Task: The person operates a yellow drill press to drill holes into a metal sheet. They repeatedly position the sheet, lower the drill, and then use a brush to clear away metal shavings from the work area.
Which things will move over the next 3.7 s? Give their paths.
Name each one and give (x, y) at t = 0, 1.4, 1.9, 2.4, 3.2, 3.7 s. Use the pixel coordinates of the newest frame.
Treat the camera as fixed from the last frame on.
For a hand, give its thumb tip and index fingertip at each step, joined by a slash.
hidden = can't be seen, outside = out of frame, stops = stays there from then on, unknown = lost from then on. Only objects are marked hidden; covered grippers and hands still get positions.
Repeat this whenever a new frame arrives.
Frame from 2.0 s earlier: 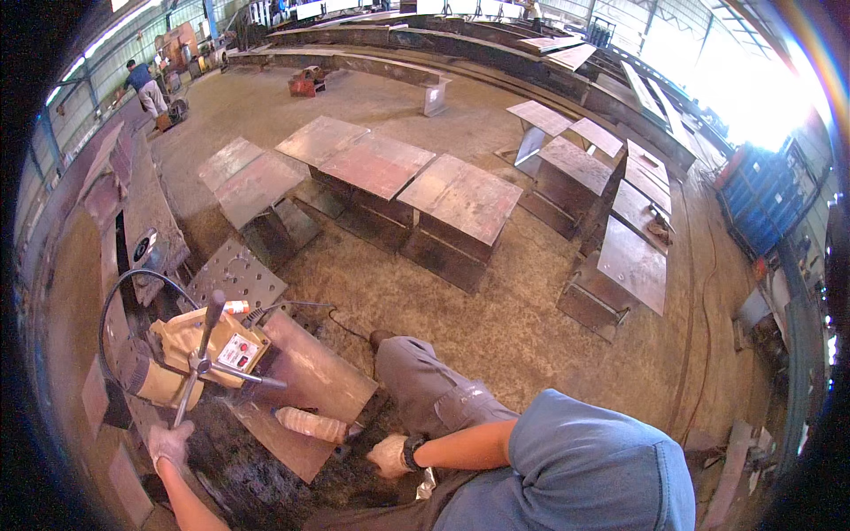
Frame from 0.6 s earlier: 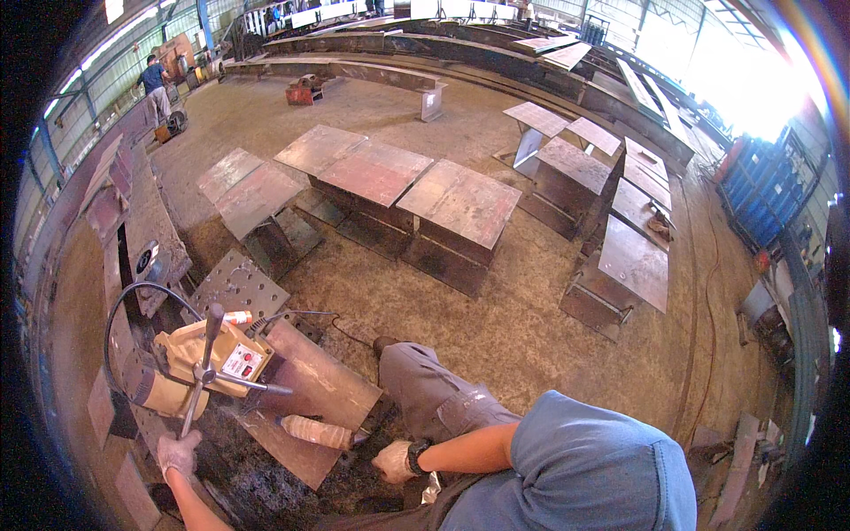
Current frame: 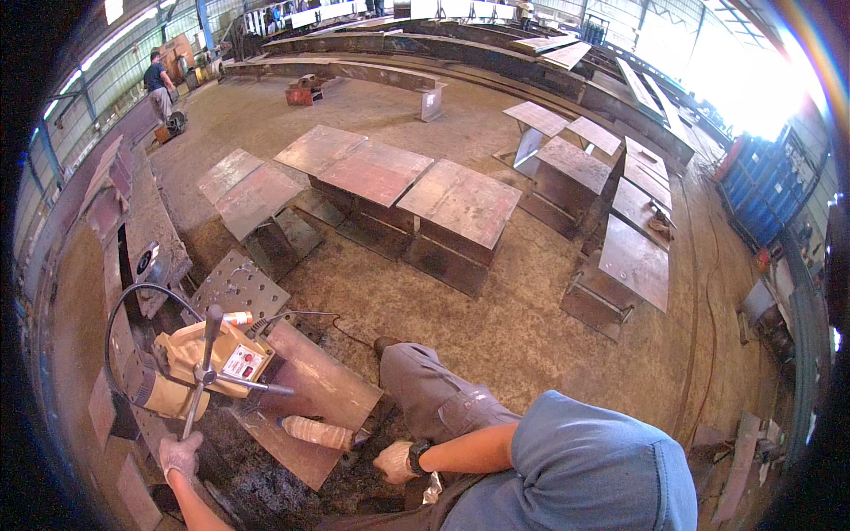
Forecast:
yellow magnetic drill press: (203, 366) (202, 366) (195, 361) (190, 368) stops
plastic bottle with blue cap: (317, 433) (317, 433) (317, 433) (306, 430) (269, 428) (266, 429)
left hand: (195, 438)/(177, 435) (196, 436)/(189, 444) (201, 433)/(187, 443) (203, 435)/(191, 448) stops
right hand: (389, 475)/(388, 467) (389, 476)/(388, 466) (359, 466)/(357, 450) (319, 446)/(312, 412) (256, 425)/(264, 429) (253, 426)/(263, 430)

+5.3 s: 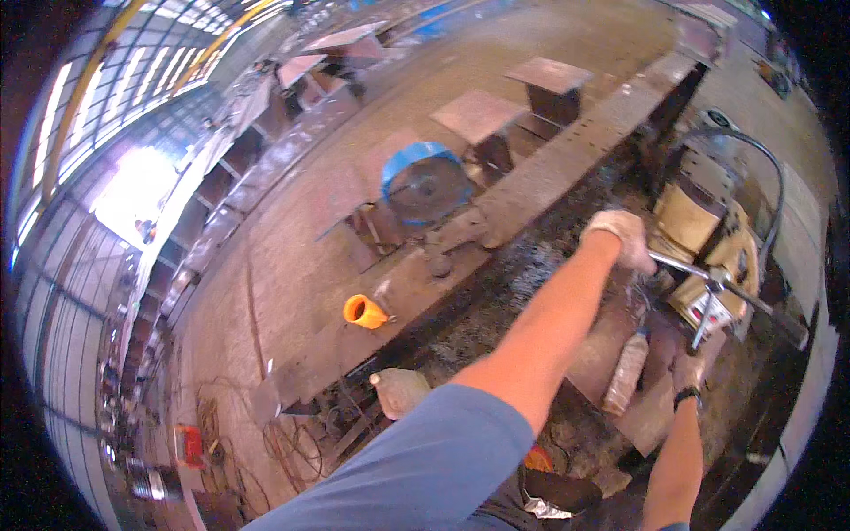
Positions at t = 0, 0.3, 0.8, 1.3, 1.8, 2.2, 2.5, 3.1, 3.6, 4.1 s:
yellow magnetic drill press: (711, 252) (700, 245) (710, 244) (701, 241) (701, 241) (701, 241) (700, 242) (710, 238) (688, 241) (736, 269)
right hand: (673, 337)/(687, 329) (678, 332)/(679, 336) (687, 332)/(688, 334) (681, 332)/(683, 333) (689, 332)/(691, 335) (682, 331)/(683, 339) (683, 330)/(685, 334) (685, 331)/(686, 332) (668, 338)/(678, 336) (710, 413)/(705, 410)

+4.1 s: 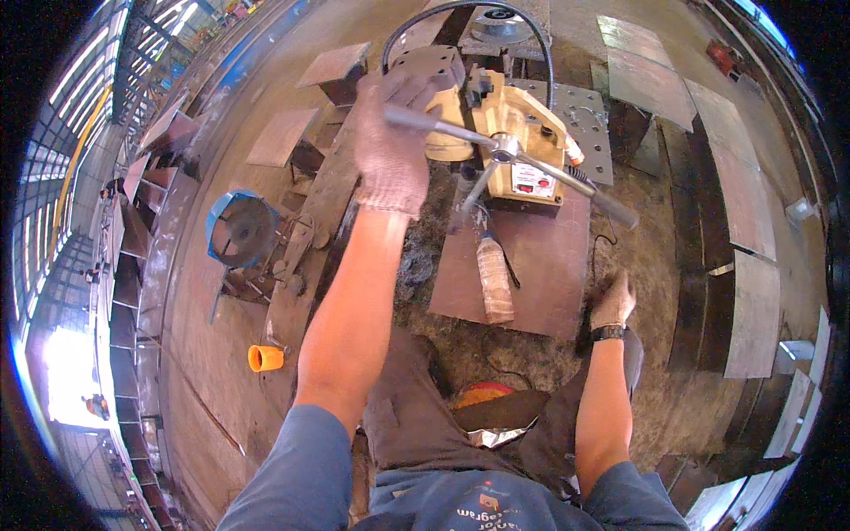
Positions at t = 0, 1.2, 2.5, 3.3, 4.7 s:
yellow magnetic drill press: (489, 130) (481, 119) (502, 148) (521, 153) (530, 152)
green flat-handled brush: (507, 263) (507, 263) (504, 280) (431, 213) (384, 228)
left hand: (371, 90)/(407, 81) (540, 191)/(515, 203) (493, 334)/(499, 317) (431, 244)/(431, 251) (390, 255)/(386, 258)
right hand: (619, 270)/(615, 269) (574, 206)/(582, 203) (518, 221)/(530, 211) (513, 223)/(530, 209) (517, 220)/(526, 216)

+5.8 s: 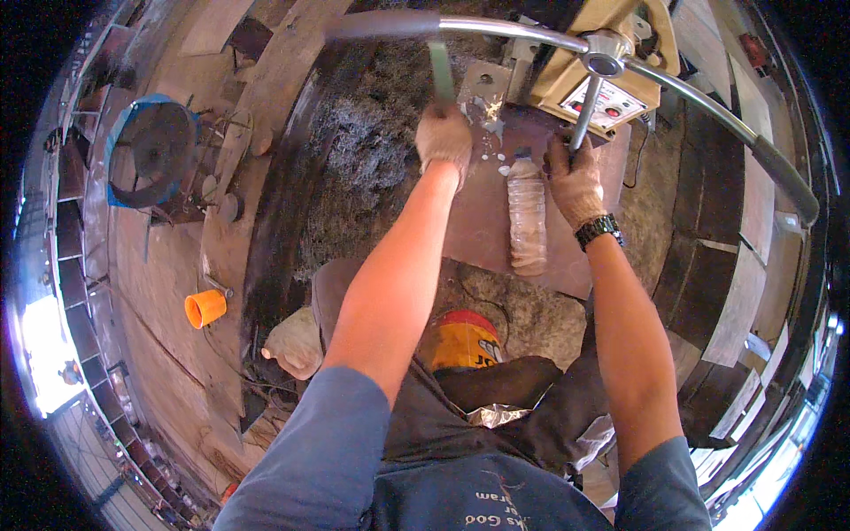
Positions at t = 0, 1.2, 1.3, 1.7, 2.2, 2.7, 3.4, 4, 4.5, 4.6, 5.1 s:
yellow magnetic drill press: (598, 64) (622, 59) (619, 52) (622, 55) (622, 61) (630, 64) (630, 62) (626, 65) (635, 76) stops
green flat-handled brush: (441, 73) (457, 205) stops
right hand: (553, 142)/(560, 139) (721, 178)/(725, 157) (722, 180)/(725, 158) (722, 190)/(723, 166) (716, 204)/(719, 182) (746, 185)/(745, 161) (566, 140)/(588, 122) (671, 160)/(678, 161) (707, 163)/(713, 152) (711, 166)/(718, 157) (713, 163)/(720, 163)

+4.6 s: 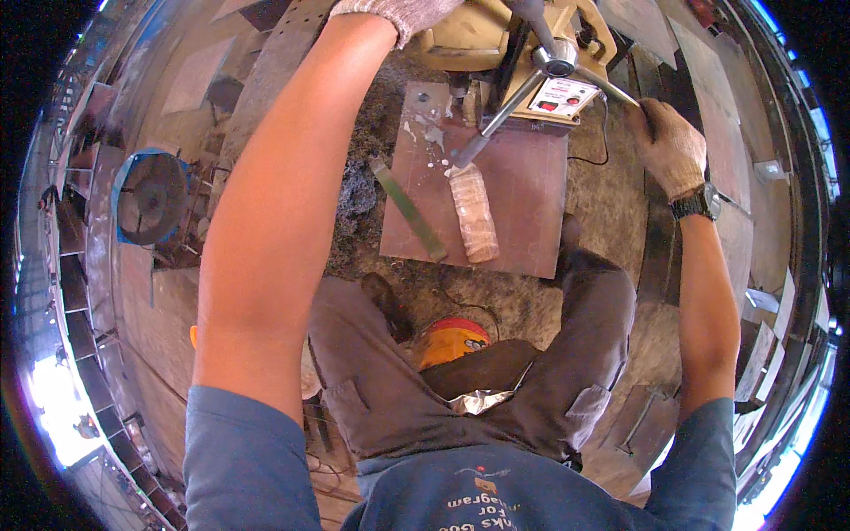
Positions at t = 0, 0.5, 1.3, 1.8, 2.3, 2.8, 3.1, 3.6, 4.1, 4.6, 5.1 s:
yellow magnetic drill press: (531, 56) (530, 56) (529, 55) (530, 53) (536, 59) (551, 56) (539, 46) (522, 37) (526, 39) (511, 38) (532, 41)
green flat-handled brush: (408, 208) (408, 208) (408, 208) (408, 208) (408, 208) (408, 208) (408, 208) (399, 202) (414, 202) (455, 182) (494, 165)
left hand: outside outside outside (523, 112)/(516, 109) (575, 105)/(543, 110) (522, 157)/(507, 156) outside (500, 27)/(444, 20) (504, 27)/(436, 20) (494, 19)/(428, 20) (496, 20)/(428, 18)
right hand: (633, 115)/(643, 107) (630, 110)/(644, 110) (631, 109)/(644, 105) (632, 110)/(645, 107) (630, 109)/(646, 109) (634, 96)/(651, 89) (503, 209)/(517, 188) (425, 253)/(425, 244) (433, 246)/(436, 241) (452, 225)/(457, 216) (525, 216)/(527, 204)

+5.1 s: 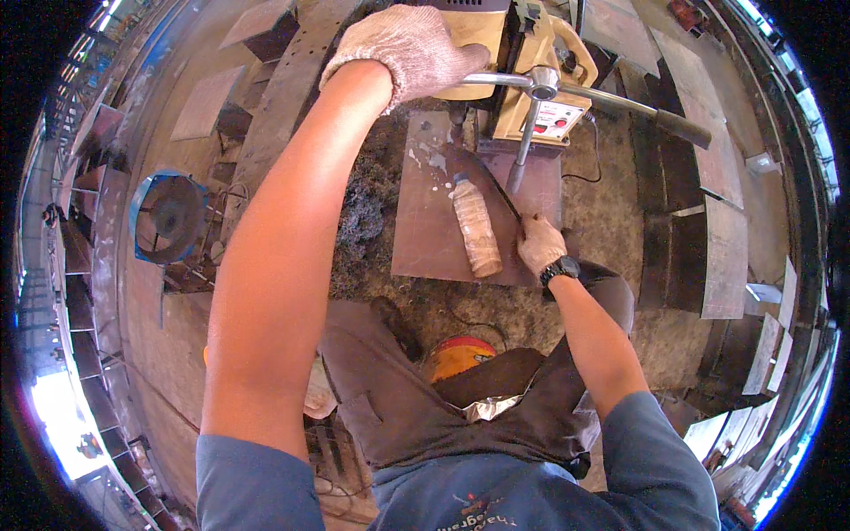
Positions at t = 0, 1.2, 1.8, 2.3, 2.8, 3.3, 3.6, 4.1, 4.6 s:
yellow magnetic drill press: (521, 73) (521, 65) (502, 65) (536, 60) stops
plastic bottle with blue cap: (474, 227) (483, 193) (470, 211) (471, 224) stops
left hand: (490, 57)/(432, 56) (470, 21)/(421, 33) (447, 26)/(405, 40) (474, 54)/(414, 58) (441, 100)/(414, 74) (455, 96)/(421, 78) (452, 93)/(416, 80) (453, 95)/(428, 72) (454, 95)/(434, 69)
right hand: (526, 232)/(526, 221) (475, 187)/(479, 195) (461, 221)/(473, 224) (471, 294)/(484, 285) (466, 333)/(471, 320) (467, 336)/(474, 321) (469, 336)/(473, 324) (469, 341)/(476, 327) (469, 339)/(471, 321)

